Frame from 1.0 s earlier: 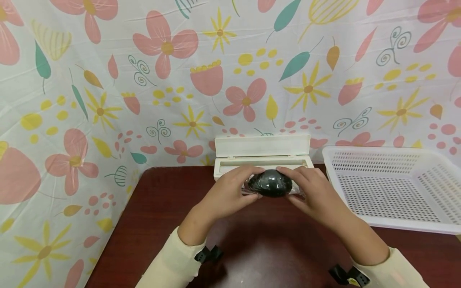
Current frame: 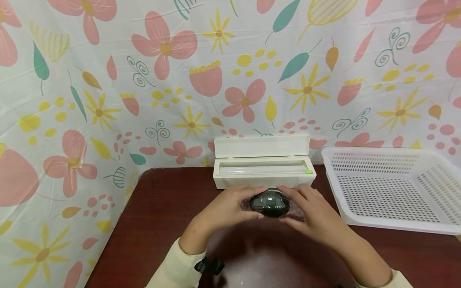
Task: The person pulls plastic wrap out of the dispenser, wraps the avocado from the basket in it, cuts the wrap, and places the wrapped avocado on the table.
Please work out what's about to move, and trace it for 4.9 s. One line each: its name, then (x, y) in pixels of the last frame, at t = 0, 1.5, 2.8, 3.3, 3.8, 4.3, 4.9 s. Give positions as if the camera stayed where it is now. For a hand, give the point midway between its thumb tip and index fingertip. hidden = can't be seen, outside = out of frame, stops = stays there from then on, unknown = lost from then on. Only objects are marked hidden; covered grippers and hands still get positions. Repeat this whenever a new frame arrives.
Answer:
dark green avocado: (272, 203) (265, 206) (263, 201) (261, 198) (264, 195) (264, 194) (262, 190)
clear plastic wrap sheet: (269, 196) (263, 197) (263, 194) (262, 192) (263, 190) (264, 188) (263, 186)
left hand: (273, 204) (269, 202) (270, 201) (269, 197) (268, 196) (268, 194) (266, 190)
right hand: (285, 203) (273, 207) (275, 200) (272, 199) (276, 196) (275, 195) (276, 192)

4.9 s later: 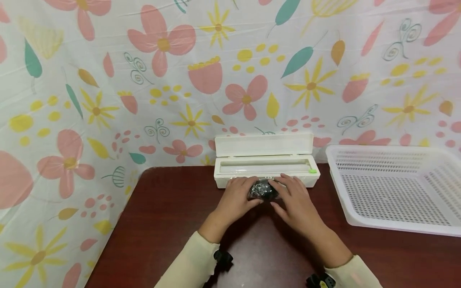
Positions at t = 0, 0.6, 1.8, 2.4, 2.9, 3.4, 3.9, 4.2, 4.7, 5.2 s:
dark green avocado: (264, 190) (263, 186) (262, 179) (263, 175) (265, 174) (263, 169) (263, 165) (264, 162) (265, 159) (265, 157)
clear plastic wrap sheet: (264, 186) (263, 182) (262, 177) (263, 175) (265, 174) (263, 170) (263, 167) (264, 164) (265, 161) (265, 160)
left hand: (268, 190) (268, 186) (265, 180) (265, 175) (265, 173) (264, 169) (265, 165) (265, 162) (266, 158) (266, 156)
right hand: (278, 192) (277, 188) (274, 178) (275, 175) (277, 173) (277, 169) (277, 165) (279, 162) (281, 158) (281, 157)

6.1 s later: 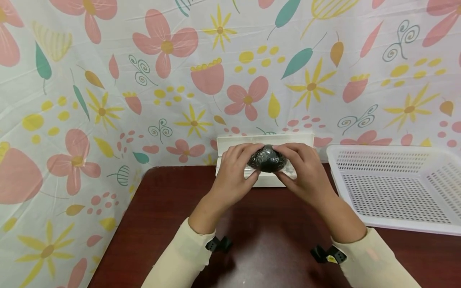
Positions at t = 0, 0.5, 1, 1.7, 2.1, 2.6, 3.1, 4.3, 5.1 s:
dark green avocado: (268, 159) (270, 170) (271, 188) (269, 200) (267, 206) (267, 209) (268, 204) (267, 198) (266, 194)
clear plastic wrap sheet: (269, 162) (270, 172) (270, 187) (267, 196) (266, 199) (266, 201) (268, 197) (267, 192) (266, 190)
left hand: (268, 158) (272, 169) (275, 187) (275, 201) (275, 205) (273, 207) (274, 205) (270, 196) (268, 194)
right hand: (283, 159) (286, 170) (286, 187) (279, 203) (277, 206) (280, 210) (277, 203) (279, 198) (276, 194)

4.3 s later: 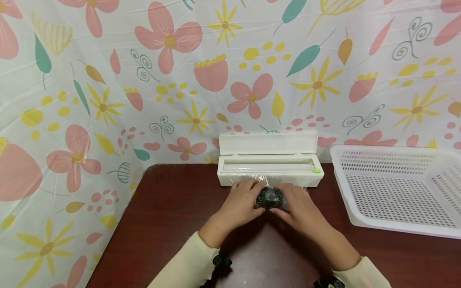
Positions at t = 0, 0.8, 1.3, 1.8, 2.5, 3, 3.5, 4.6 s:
clear plastic wrap sheet: (269, 192) (268, 189) (268, 189) (268, 190) (268, 191) (268, 192) (273, 193) (287, 199)
left hand: (273, 196) (270, 193) (269, 193) (269, 195) (269, 194) (270, 192) (273, 185) (311, 169)
right hand: (281, 198) (278, 194) (278, 194) (278, 197) (277, 196) (283, 187) (302, 176) (323, 168)

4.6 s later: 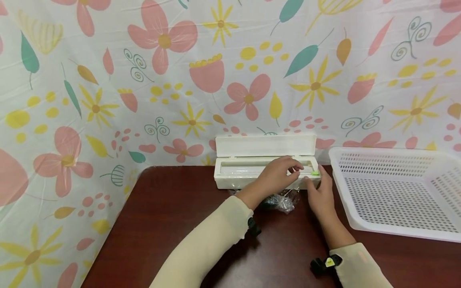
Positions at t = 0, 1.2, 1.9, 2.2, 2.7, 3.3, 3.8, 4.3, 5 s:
left hand: (309, 172) (325, 176) (325, 177) (326, 175) (322, 176) (322, 179) (320, 178) stops

